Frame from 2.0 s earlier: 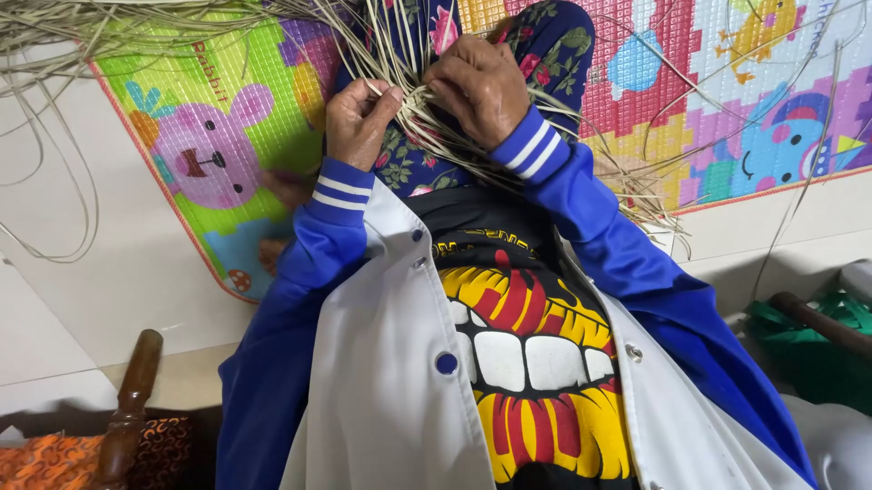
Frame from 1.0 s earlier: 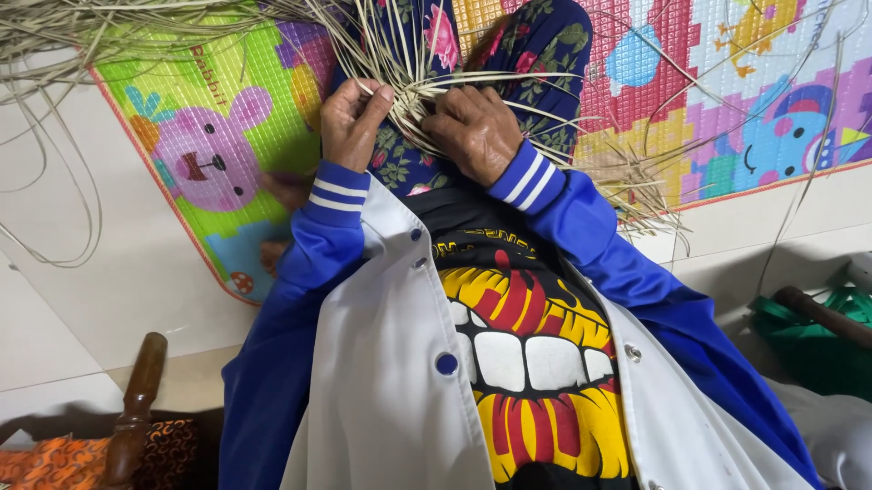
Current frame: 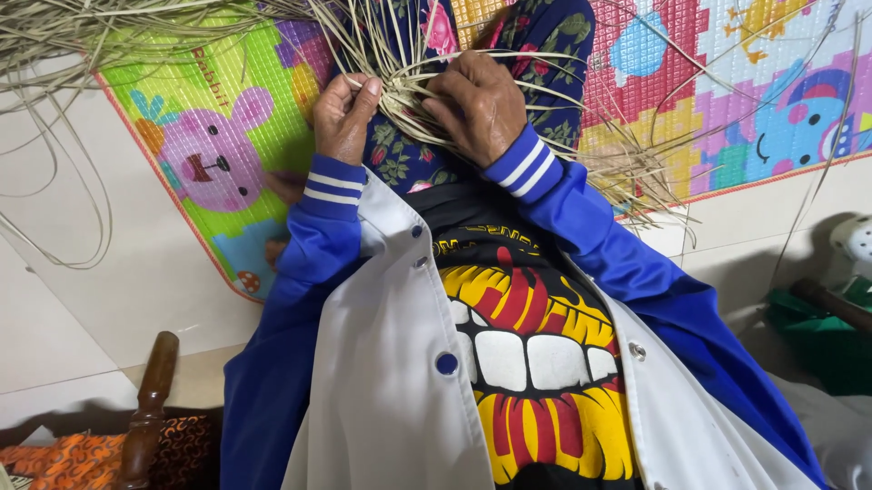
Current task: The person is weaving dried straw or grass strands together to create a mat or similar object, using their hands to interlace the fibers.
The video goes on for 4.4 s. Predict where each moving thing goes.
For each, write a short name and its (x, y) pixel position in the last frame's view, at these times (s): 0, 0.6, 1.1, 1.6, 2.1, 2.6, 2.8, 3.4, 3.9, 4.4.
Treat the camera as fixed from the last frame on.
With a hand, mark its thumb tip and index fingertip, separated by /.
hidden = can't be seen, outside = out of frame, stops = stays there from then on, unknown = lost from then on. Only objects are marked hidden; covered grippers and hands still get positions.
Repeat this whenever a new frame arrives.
left hand: (377, 87)/(377, 85) (375, 87)/(376, 85) (379, 89)/(380, 90) (384, 93)/(391, 89) (407, 109)/(392, 82) (405, 104)/(403, 93) (405, 106)/(393, 89) (399, 107)/(384, 101) (407, 112)/(401, 112) (397, 108)/(383, 76)
right hand: (428, 102)/(437, 89) (430, 119)/(437, 118) (423, 103)/(416, 82) (419, 100)/(428, 93) (410, 93)/(404, 83) (417, 94)/(414, 86) (416, 95)/(410, 84) (456, 43)/(451, 33) (417, 97)/(412, 92) (414, 103)/(412, 97)

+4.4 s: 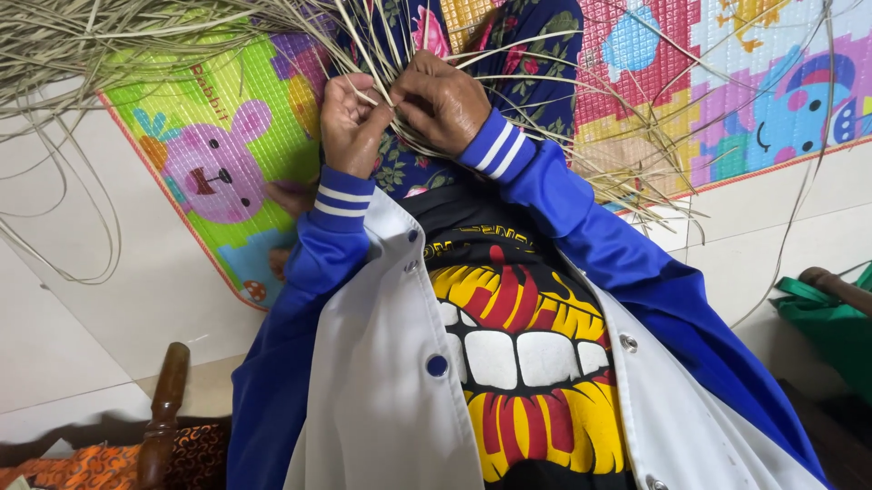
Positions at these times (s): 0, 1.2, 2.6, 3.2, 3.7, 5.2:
left hand: (387, 112)/(371, 82) (383, 111)/(366, 123) (366, 120)/(365, 123) (369, 123)/(363, 121) (367, 122)/(363, 119) (368, 130)/(369, 124)
right hand: (401, 108)/(399, 102) (409, 119)/(404, 109) (394, 137)/(385, 114) (394, 140)/(383, 116) (393, 142)/(384, 116) (404, 145)/(391, 126)

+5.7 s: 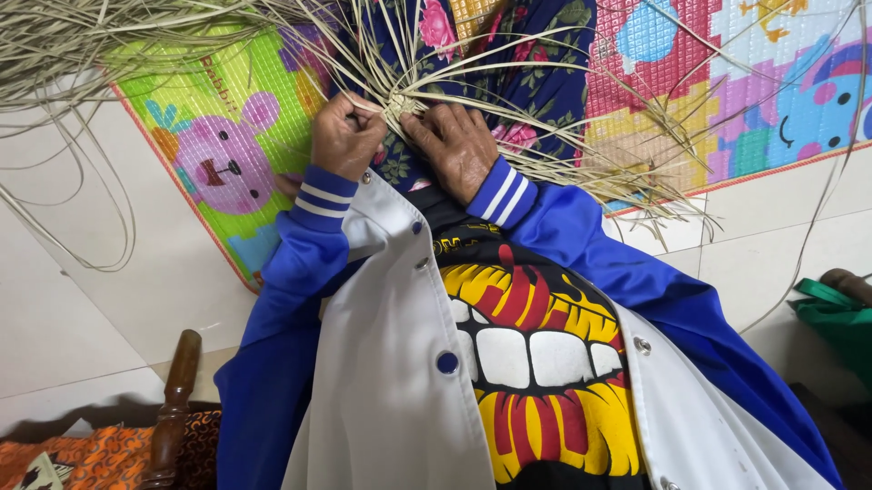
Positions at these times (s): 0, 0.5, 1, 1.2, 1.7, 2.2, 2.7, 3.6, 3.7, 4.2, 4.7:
right hand: (416, 135)/(399, 116) (415, 143)/(401, 116) (413, 141)/(403, 114) (424, 103)/(425, 93) (424, 92)/(434, 89) (411, 104)/(415, 88) (412, 96)/(413, 87) (410, 109)/(413, 98) (409, 108)/(412, 98) (404, 116)/(415, 100) (400, 112)/(413, 102)

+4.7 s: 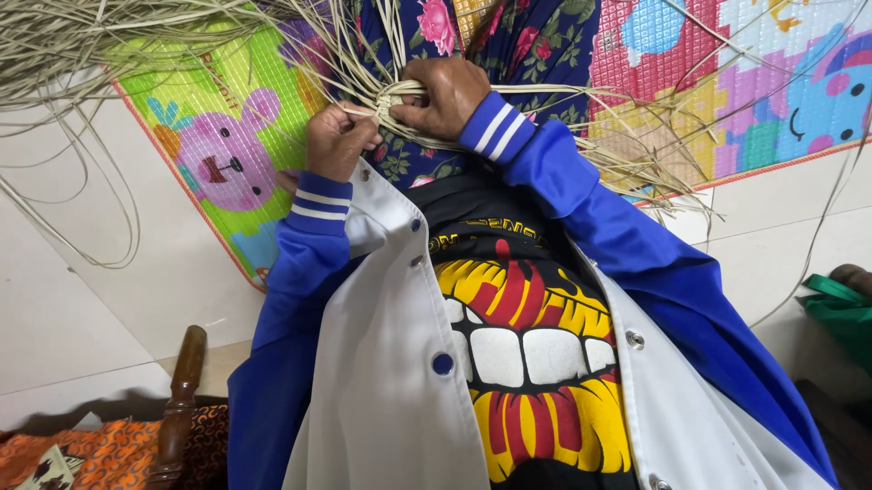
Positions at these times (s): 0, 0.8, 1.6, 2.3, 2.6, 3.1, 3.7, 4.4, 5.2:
woven straw piece with radiating strands: (387, 105) (387, 100) (385, 101) (387, 102) (376, 101) (396, 105) (412, 96) (405, 100) (389, 102)
left hand: (374, 125)/(371, 118) (377, 111)/(375, 107) (365, 109)/(370, 108) (378, 119)/(374, 119) (375, 129)/(371, 120) (389, 122)/(391, 109) (399, 112)/(398, 105) (405, 115)/(405, 113) (402, 122)/(392, 127)
right hand: (397, 108)/(411, 97) (392, 105)/(414, 97) (399, 104)/(409, 93) (403, 101)/(412, 76) (359, 115)/(364, 95) (409, 142)/(411, 137) (425, 123)/(427, 114) (409, 99)/(411, 103) (382, 96)/(386, 95)

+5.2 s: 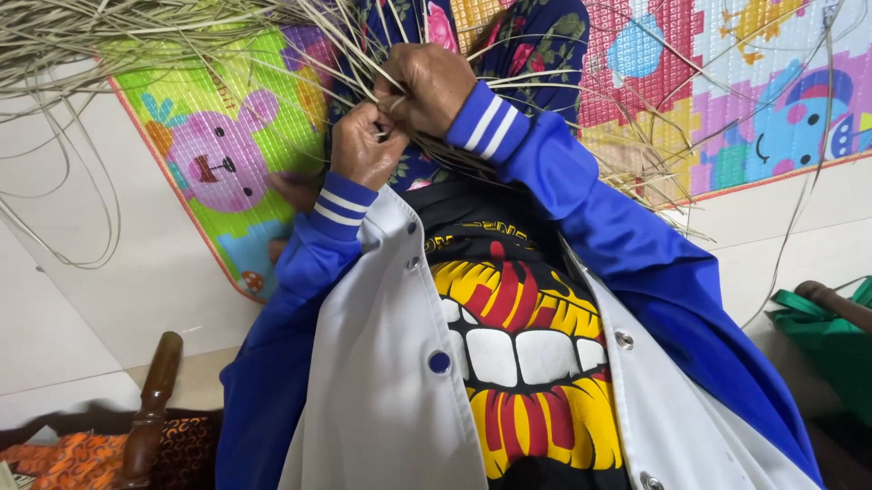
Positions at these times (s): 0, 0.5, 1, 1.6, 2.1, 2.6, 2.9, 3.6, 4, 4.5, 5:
woven straw piece with radiating strands: (392, 112) (410, 102) (409, 112) (407, 104) (408, 106) (415, 106) (410, 106) (405, 106) (408, 96) (400, 97) (410, 102)
left hand: (403, 132)/(394, 135) (399, 114)/(395, 111) (407, 124)/(404, 122) (401, 116)/(395, 124) (399, 116)/(390, 121) (397, 115)/(395, 115) (400, 121)/(398, 113) (419, 106)/(399, 110) (402, 114)/(390, 99) (398, 104)/(389, 108) (403, 105)/(394, 122)
right hand: (385, 105)/(390, 104) (412, 140)/(419, 139) (422, 125)/(419, 99) (418, 109)/(420, 106) (419, 91)/(418, 67) (421, 122)/(444, 113) (420, 122)/(422, 119) (401, 105)/(418, 95) (419, 114)/(416, 103) (418, 115)/(419, 125) outside

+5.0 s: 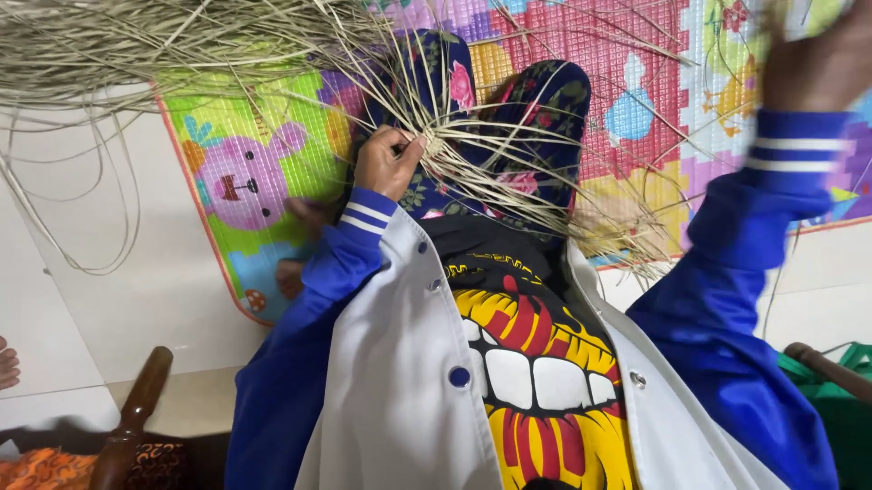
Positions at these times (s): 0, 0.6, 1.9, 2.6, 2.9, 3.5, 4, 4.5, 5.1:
left hand: (423, 141)/(413, 154) (420, 146)/(401, 123) (418, 157)/(402, 140) (422, 133)/(406, 136) (418, 125)/(420, 128) (349, 88)/(358, 92) (41, 153)/outside (420, 148)/(410, 150) (409, 157)/(405, 167)
right hand: (772, 4)/outside (418, 138)/(413, 128) (426, 134)/(427, 133) (431, 132)/(428, 125) (427, 139)/(427, 133) (426, 140)/(425, 136) (424, 141)/(420, 140) (434, 142)/(424, 129) (422, 150)/(430, 143)

